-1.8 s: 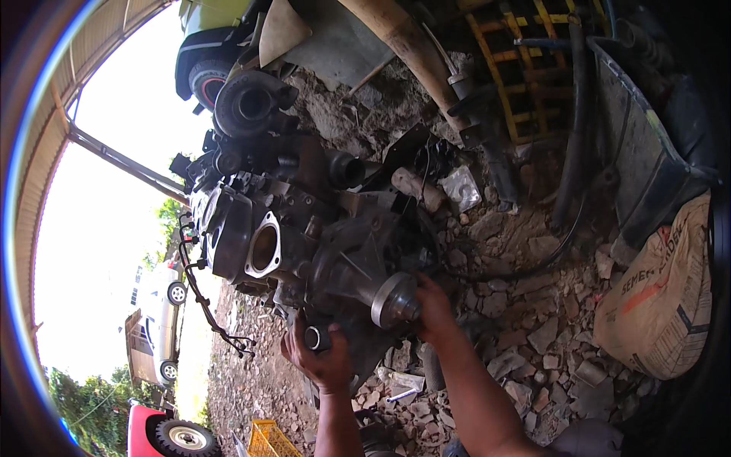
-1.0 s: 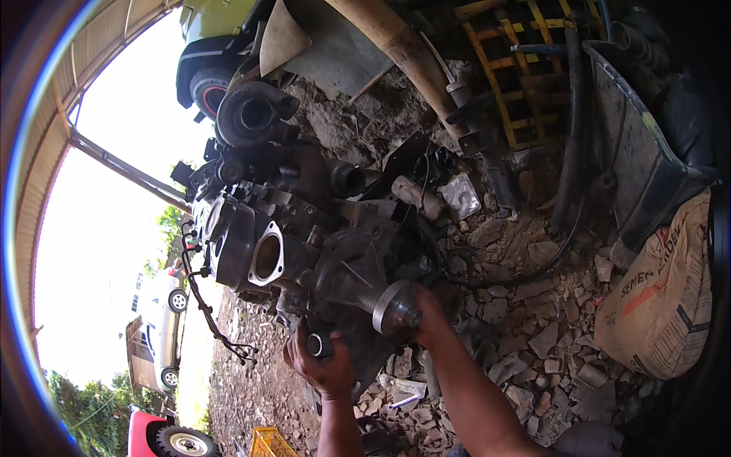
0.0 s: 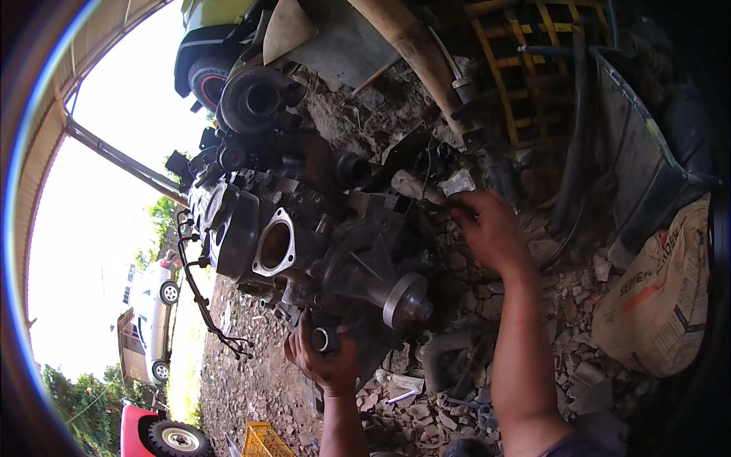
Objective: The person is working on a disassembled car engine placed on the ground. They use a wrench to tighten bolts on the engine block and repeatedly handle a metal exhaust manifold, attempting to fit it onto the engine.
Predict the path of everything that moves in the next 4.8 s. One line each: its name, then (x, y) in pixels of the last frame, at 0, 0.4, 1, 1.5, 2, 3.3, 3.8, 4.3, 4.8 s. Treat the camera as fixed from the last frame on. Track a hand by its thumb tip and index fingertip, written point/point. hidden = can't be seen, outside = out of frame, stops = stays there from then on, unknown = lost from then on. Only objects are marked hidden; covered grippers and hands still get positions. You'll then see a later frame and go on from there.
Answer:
grey metal water pump housing with pulley hub: (349, 274) (348, 273) (348, 272) (348, 273) (349, 272) (355, 269) (355, 269) (359, 266) (362, 262)
right hand: (456, 212)/(453, 196) (414, 273)/(400, 271) (405, 272)/(391, 270) (407, 273)/(393, 272) (434, 236)/(429, 224) (401, 243)/(406, 240) (398, 251)/(402, 238) (402, 242)/(403, 244) (404, 235)/(408, 244)

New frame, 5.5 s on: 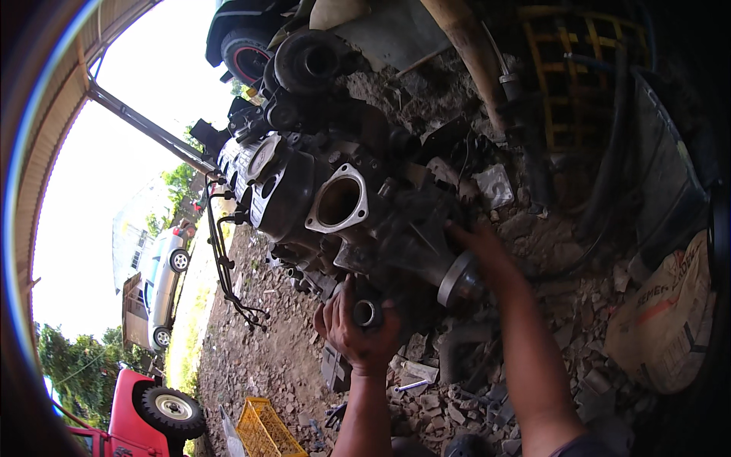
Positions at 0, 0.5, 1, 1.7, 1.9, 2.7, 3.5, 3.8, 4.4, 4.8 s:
grey metal water pump housing with pulley hub: (403, 240) (403, 241) (411, 238) (453, 232) (459, 221) (454, 211) (445, 227) (435, 238) (391, 246) (392, 244)
left hand: (383, 303)/(347, 277) (384, 302)/(347, 279) (395, 301)/(355, 275) (409, 292)/(370, 268) (413, 294)/(371, 268) (429, 298)/(370, 266) (409, 294)/(370, 268) (405, 299)/(370, 273) (375, 302)/(339, 281) (376, 301)/(341, 278)
right hand: (449, 227)/(449, 227) (447, 225)/(447, 223) (454, 226)/(456, 214) (494, 210)/(482, 211) (498, 202)/(482, 205) (492, 191)/(469, 195) (476, 219)/(461, 218) (470, 226)/(469, 218) (441, 221)/(429, 234) (436, 228)/(436, 220)

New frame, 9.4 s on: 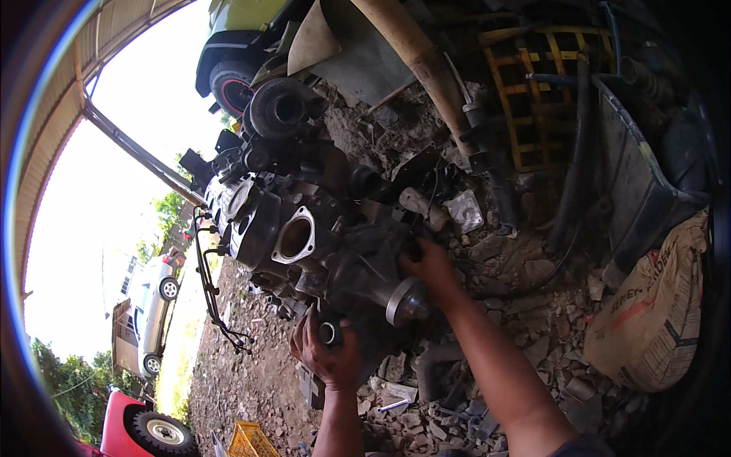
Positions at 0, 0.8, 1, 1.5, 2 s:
right hand: (401, 257)/(403, 242) (419, 271)/(415, 260) (422, 274)/(410, 272) (418, 278)/(404, 280) (417, 276)/(398, 279)

